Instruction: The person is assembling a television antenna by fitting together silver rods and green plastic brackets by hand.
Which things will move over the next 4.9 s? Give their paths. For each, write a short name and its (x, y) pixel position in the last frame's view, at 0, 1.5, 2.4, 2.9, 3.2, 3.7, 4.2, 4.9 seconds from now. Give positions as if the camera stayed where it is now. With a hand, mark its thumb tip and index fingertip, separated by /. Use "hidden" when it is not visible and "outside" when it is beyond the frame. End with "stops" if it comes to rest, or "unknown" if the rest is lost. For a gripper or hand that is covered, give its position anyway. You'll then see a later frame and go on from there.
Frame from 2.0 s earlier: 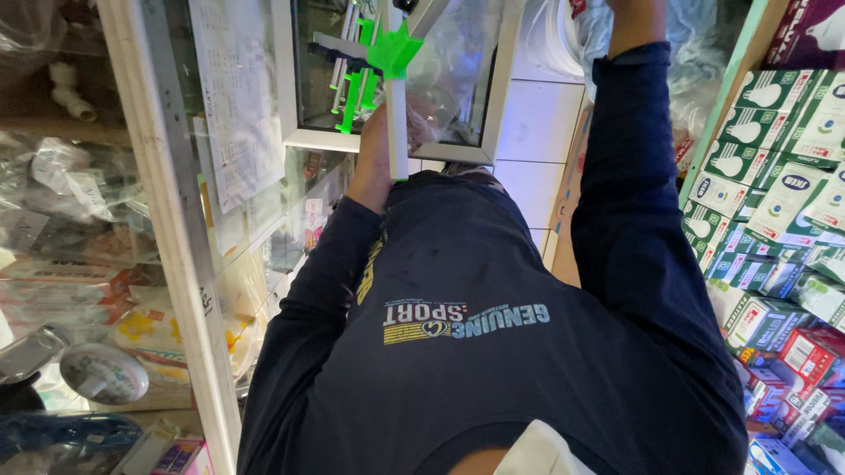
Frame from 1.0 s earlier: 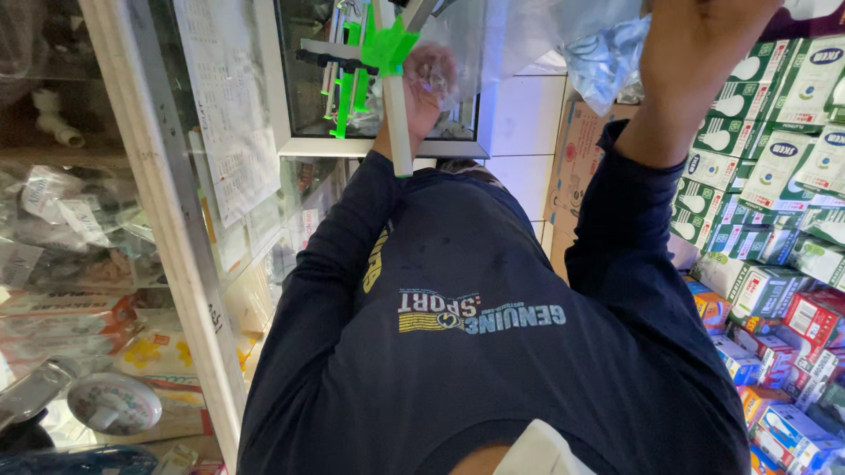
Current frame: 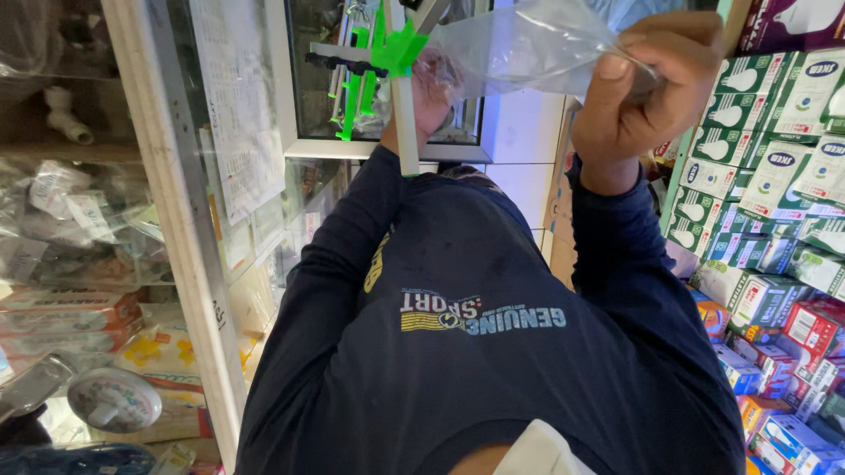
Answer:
clear plastic bag: (535, 50) (558, 37) (568, 90) (567, 76) (564, 76) (558, 79) stops
left hand: (414, 51)/(433, 50) (435, 39)/(450, 40) (422, 30)/(435, 30) (418, 28)/(430, 24) (417, 35)/(433, 26) (418, 39)/(427, 33) (424, 33)/(432, 25) (422, 33)/(430, 21)
right hand: (612, 51)/(633, 38) (543, 52)/(541, 49) (565, 102)/(573, 96) (573, 92)/(579, 79) (567, 93)/(570, 79) (565, 91)/(560, 82) (556, 95)/(565, 81) (551, 93)/(563, 83)

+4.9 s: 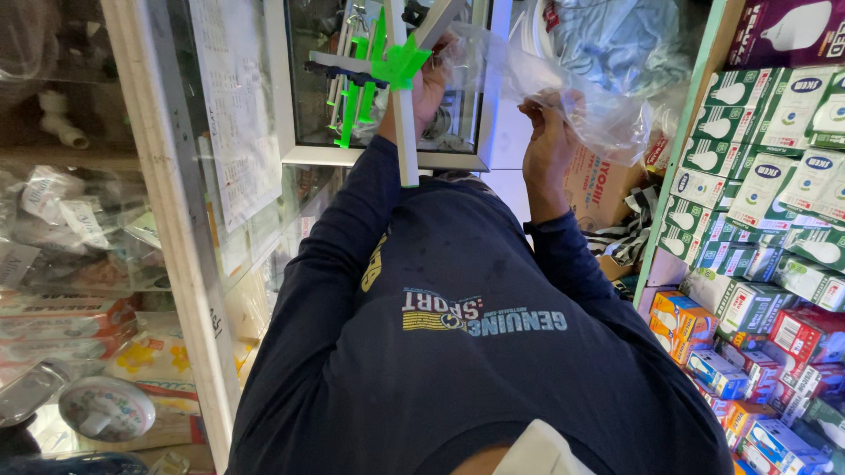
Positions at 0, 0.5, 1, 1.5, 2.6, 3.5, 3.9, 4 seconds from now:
clear plastic bag: (548, 87) (546, 91) (545, 91) (560, 73) (568, 73) (578, 72) stops
left hand: (420, 40)/(428, 29) (419, 43)/(427, 39) (417, 49)/(427, 46) (405, 46)/(429, 36) (450, 61)/(449, 35) (435, 50)/(444, 40) (417, 45)/(438, 36) (417, 46)/(436, 36)
right hand: (547, 100)/(559, 91) (544, 105)/(553, 91) (544, 102)/(551, 94) (557, 96)/(555, 86) (569, 91)/(566, 82) (582, 88)/(578, 76) stops

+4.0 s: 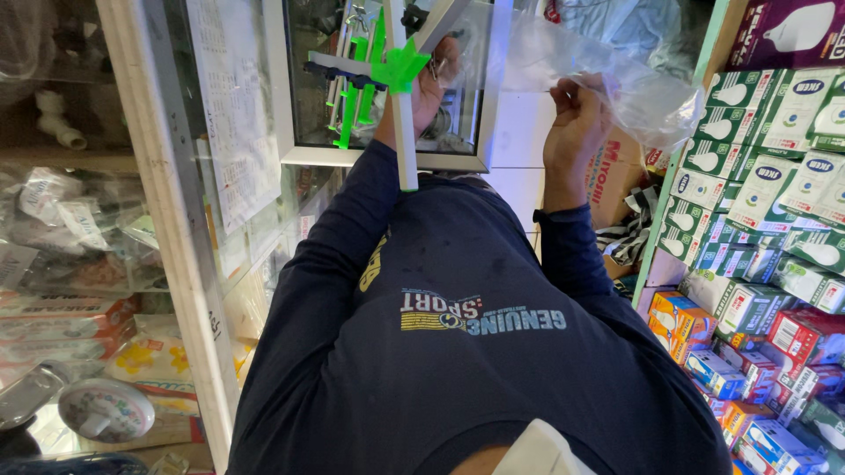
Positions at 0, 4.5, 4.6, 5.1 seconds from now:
left hand: (420, 47)/(438, 37) (354, 34)/(398, 20) (374, 36)/(411, 15) (390, 34)/(404, 43)
right hand: (584, 89)/(583, 80) outside outside (442, 78)/(437, 51)

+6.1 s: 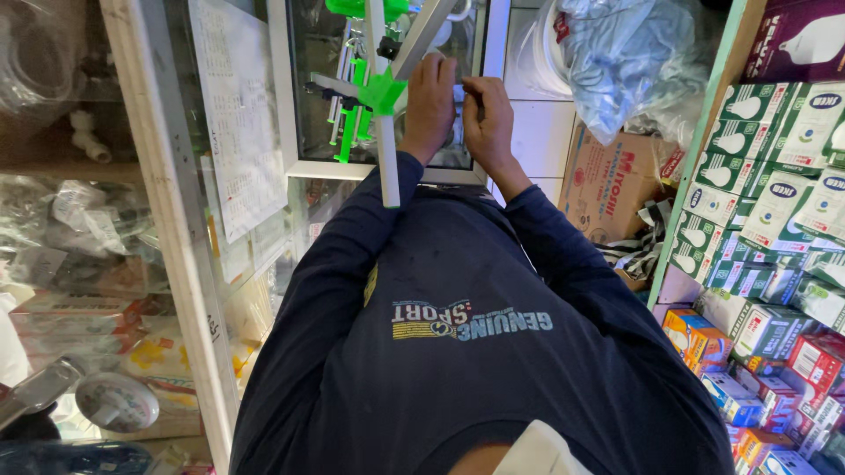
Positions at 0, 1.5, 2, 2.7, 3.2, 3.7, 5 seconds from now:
left hand: (451, 85)/(453, 62) (447, 87)/(452, 70) (438, 89)/(447, 58) (423, 90)/(427, 66) (411, 113)/(413, 91) (405, 125)/(407, 101) (346, 110)/(336, 87)
right hand: (472, 94)/(468, 80) (470, 93)/(467, 83) (471, 95)/(467, 83) (473, 95)/(469, 85) (461, 100)/(460, 78) (443, 103)/(447, 84) (428, 107)/(439, 105)

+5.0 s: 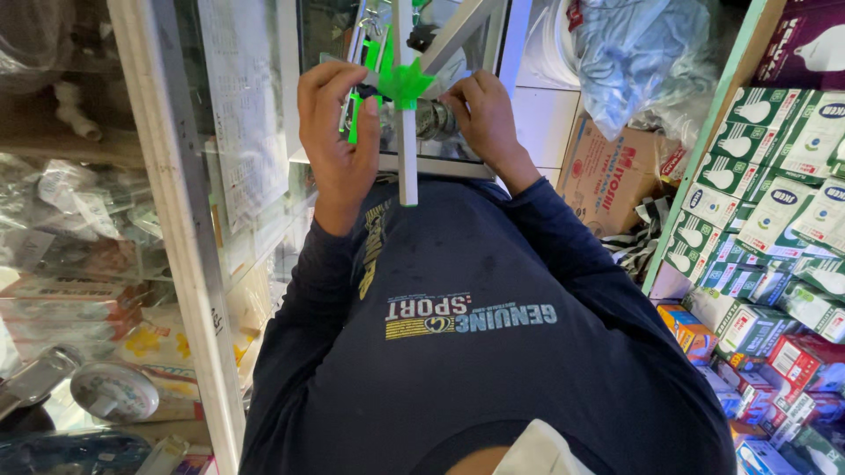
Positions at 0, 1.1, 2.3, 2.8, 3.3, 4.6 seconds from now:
silver TV antenna with green brackets: (405, 83) (411, 83) (410, 61) (357, 67) (367, 79) (531, 17)
small metal screw: hidden hidden (465, 83) (483, 62) hidden (603, 70)
left hand: (370, 98)/(362, 74) (432, 129)/(378, 66) (423, 90)/(414, 62) (390, 98)/(398, 69) (409, 120)/(420, 111) (558, 93)/(599, 12)
right hand: (444, 98)/(456, 96) (503, 58)/(510, 51) (463, 90)/(451, 70) (495, 72)/(498, 55) (442, 102)/(440, 93) (623, 76)/(652, 68)

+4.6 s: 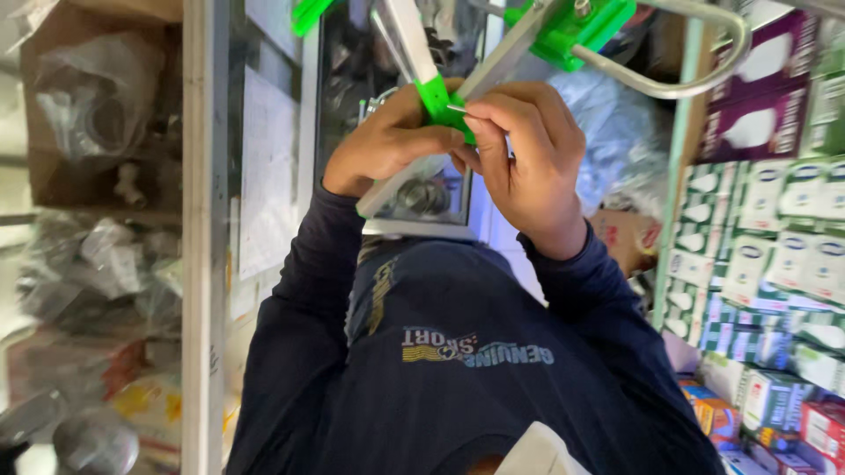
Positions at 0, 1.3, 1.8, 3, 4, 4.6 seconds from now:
silver TV antenna with green brackets: (442, 102) (574, 102) (556, 94) (543, 93) (547, 124) (552, 138)
small metal screw: (457, 108) (565, 135) hidden hidden hidden hidden
left hand: (455, 139)/(477, 92) (571, 157)/(574, 134) (557, 139)/(564, 101) (526, 128)/(530, 87) (527, 154)/(523, 125) (526, 161)/(526, 130)
right hand: (473, 113)/(482, 104) (586, 124)/(599, 138) (568, 116)/(576, 140) (544, 122)/(551, 124) (540, 148)/(540, 147) (546, 153)/(542, 147)

